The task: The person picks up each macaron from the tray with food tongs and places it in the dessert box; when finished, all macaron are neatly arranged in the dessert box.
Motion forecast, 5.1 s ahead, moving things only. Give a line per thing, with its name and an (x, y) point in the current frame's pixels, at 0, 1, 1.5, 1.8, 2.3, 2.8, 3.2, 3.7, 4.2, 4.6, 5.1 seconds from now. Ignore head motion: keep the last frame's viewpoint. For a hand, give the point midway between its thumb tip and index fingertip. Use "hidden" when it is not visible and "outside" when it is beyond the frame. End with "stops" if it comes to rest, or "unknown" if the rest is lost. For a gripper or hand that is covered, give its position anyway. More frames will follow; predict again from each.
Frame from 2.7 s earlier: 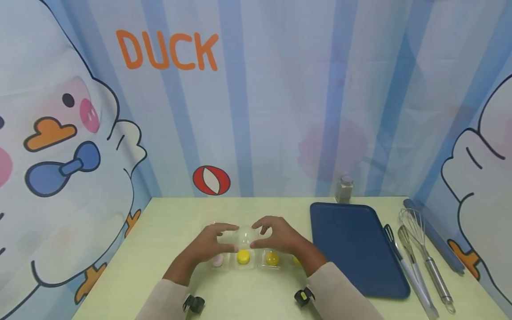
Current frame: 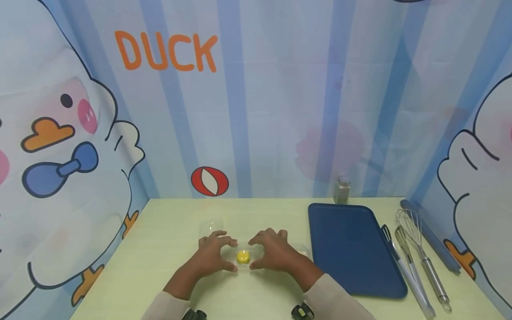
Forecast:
left hand: (238, 250) (238, 251) (239, 249) (239, 248) (239, 246) (234, 239) (225, 231) (216, 224) (213, 222) (212, 221) (209, 218)
right hand: (250, 248) (250, 249) (250, 249) (251, 248) (251, 248) (250, 243) (246, 236) (240, 231) (235, 227) (229, 224) (222, 224)

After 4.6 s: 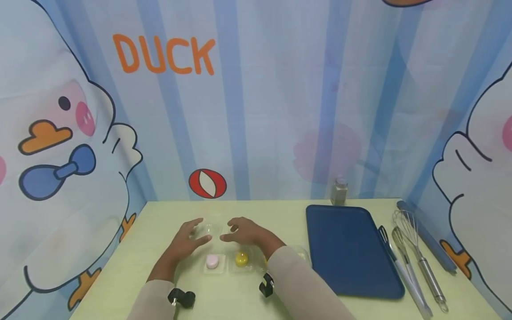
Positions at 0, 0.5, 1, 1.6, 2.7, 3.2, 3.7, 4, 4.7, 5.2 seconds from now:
clear plastic domed lid: (208, 231) (208, 231) (211, 231) (215, 230) (215, 231) (216, 232) (217, 234) (217, 238) (216, 251) (214, 257)
left hand: (210, 223) (207, 220) (206, 222) (208, 222) (211, 226) (211, 227) (213, 230) (212, 233) (212, 243) (211, 248)
right hand: (227, 226) (220, 226) (225, 223) (229, 221) (226, 225) (226, 226) (226, 229) (225, 233) (225, 244) (224, 250)

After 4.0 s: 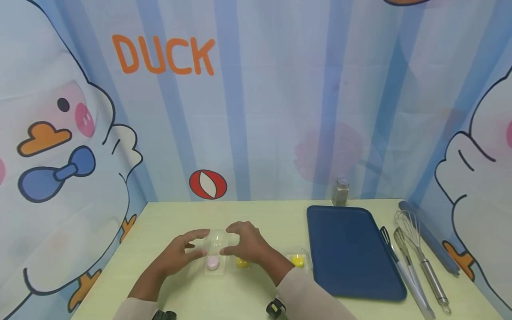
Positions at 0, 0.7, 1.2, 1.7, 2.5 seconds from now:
clear plastic domed lid: (218, 240) (216, 252) (214, 258) stops
left hand: (212, 234) (212, 245) (212, 249) stops
right hand: (226, 234) (225, 245) (224, 251) stops

